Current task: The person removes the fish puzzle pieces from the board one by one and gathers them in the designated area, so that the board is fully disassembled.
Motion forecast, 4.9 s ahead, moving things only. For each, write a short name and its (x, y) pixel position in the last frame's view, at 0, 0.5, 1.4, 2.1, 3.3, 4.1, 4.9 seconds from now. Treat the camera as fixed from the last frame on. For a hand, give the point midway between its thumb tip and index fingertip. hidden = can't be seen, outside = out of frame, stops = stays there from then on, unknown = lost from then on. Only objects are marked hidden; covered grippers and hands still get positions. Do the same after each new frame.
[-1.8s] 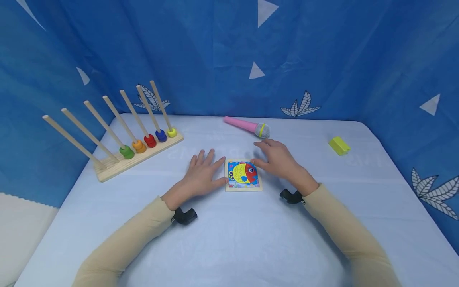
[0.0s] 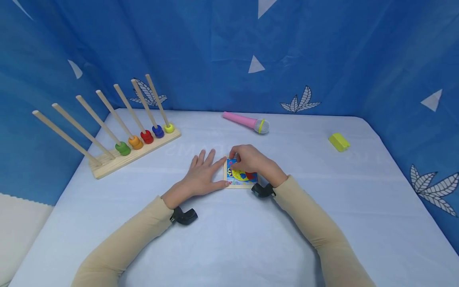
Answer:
blue corner puzzle piece: (231, 163) (231, 163) (231, 160) (235, 156) (273, 153) stops
right hand: (229, 165) (230, 164) (228, 164) (231, 155) (272, 153) stops

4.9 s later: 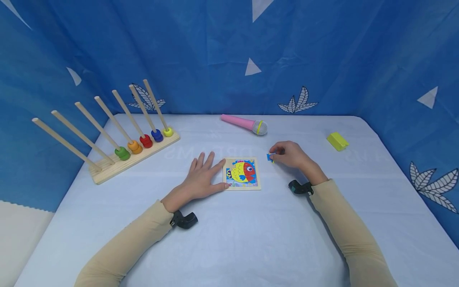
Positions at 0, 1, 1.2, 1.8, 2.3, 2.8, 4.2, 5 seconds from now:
right hand: (271, 155) (249, 144) (244, 144) (240, 151) (238, 165) stops

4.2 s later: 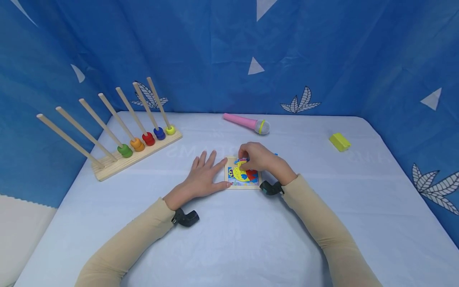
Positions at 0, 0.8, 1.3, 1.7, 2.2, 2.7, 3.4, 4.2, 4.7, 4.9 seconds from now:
yellow and blue puzzle piece: (242, 161) (242, 160) (242, 160) (242, 161) (242, 161) (245, 154) (287, 150) (283, 156) stops
right hand: (239, 165) (238, 164) (239, 164) (240, 165) (242, 163) (247, 156) (289, 151) (286, 156) stops

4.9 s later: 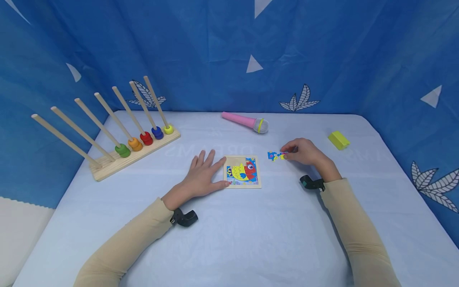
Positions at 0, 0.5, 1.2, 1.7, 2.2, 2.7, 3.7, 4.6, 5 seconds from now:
red and blue puzzle piece: (251, 163) (251, 163) (251, 163) (251, 163) (251, 163) (251, 161) (252, 161) (252, 159) (263, 148)
right hand: (284, 154) (284, 154) (285, 152) (271, 148) (249, 157) (248, 163) (248, 164) (250, 161) (262, 148)

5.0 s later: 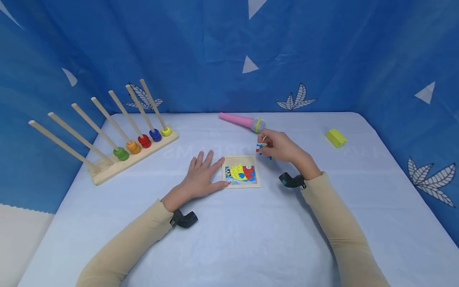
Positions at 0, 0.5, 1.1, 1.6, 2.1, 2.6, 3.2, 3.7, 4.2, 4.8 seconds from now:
red and blue puzzle piece: (260, 147) (279, 137) (295, 151) (294, 153) stops
right hand: (259, 148) (278, 136) (294, 148) (294, 153) (294, 153) (294, 151) (295, 153) (294, 151) (283, 143) (229, 159)

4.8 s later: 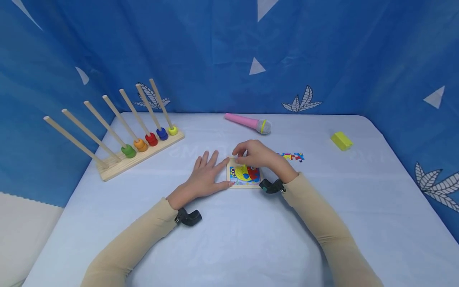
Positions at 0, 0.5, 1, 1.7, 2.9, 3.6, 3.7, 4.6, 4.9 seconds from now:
striped fish tail puzzle piece: (235, 171) (235, 171) (235, 171) (234, 170) (248, 154) (280, 163) (280, 165) stops
right hand: (234, 159) (230, 170) (231, 174) (232, 174) (250, 156) (282, 165) (281, 166) stops

